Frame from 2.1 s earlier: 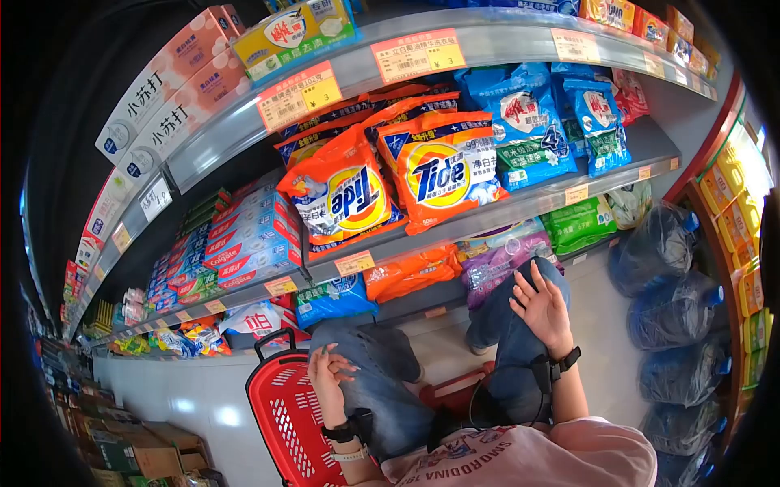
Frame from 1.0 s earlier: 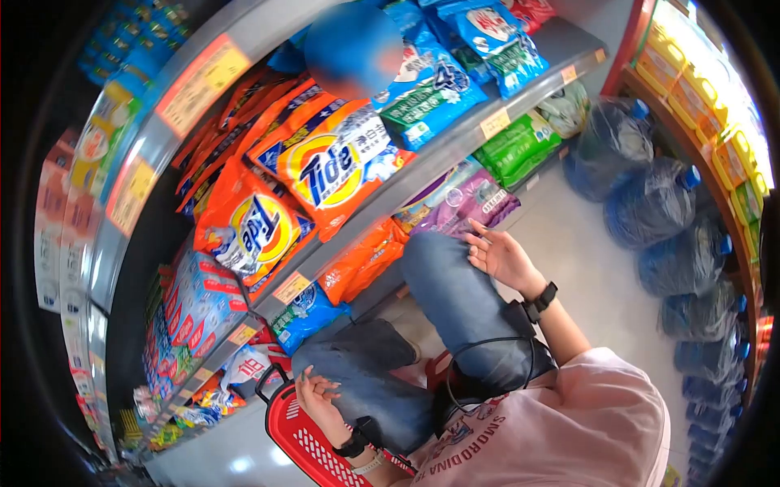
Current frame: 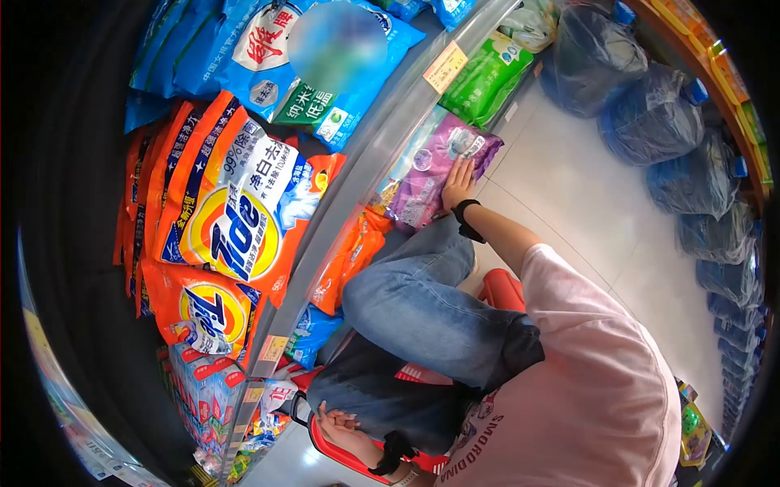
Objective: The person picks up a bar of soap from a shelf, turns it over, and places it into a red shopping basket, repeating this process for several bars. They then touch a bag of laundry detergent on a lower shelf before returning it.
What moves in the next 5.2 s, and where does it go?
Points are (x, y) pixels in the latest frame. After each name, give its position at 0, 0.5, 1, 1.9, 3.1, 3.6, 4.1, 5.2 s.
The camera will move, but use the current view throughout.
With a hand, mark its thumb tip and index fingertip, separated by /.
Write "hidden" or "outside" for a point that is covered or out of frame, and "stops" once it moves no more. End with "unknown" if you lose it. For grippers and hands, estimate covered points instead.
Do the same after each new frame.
right hand: (450, 187)/(460, 159) (390, 192)/(401, 139) unknown

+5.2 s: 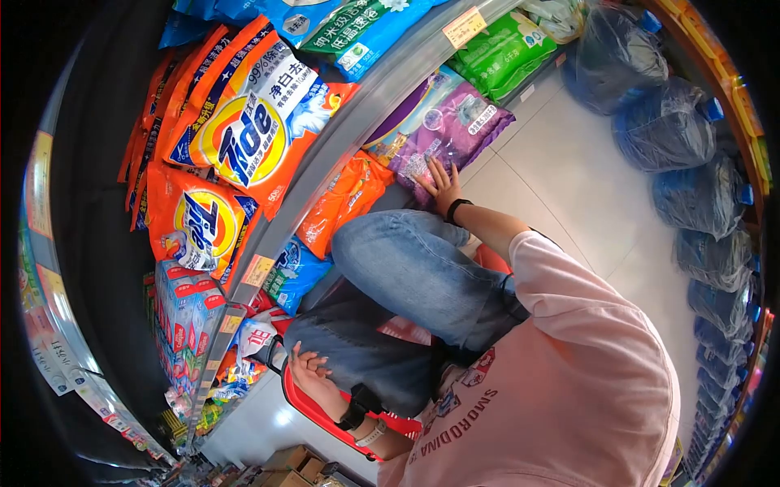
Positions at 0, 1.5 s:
purple laundry detergent bag: (447, 134) (372, 245)
left hand: (293, 359)/(297, 343) outside
right hand: (433, 198)/(415, 174) (464, 172)/(403, 169)

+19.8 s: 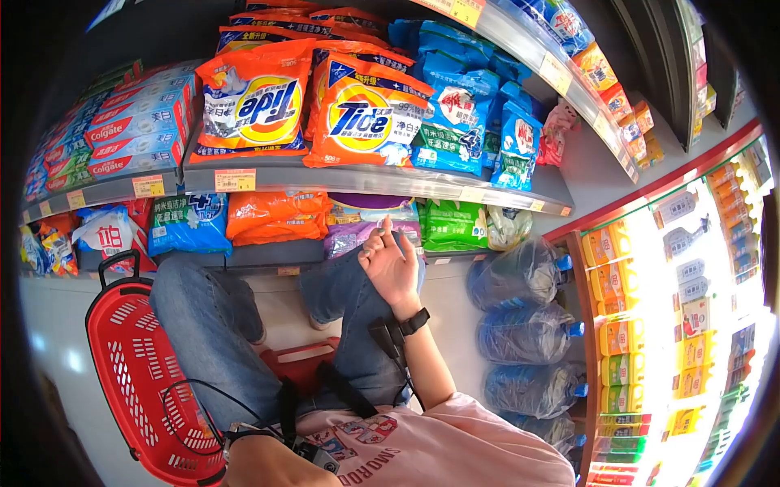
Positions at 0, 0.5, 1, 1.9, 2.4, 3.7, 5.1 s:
left hand: outside outside outside (156, 358)/(270, 256) (210, 463)/(269, 278) outside/(282, 326) outside/(265, 319)

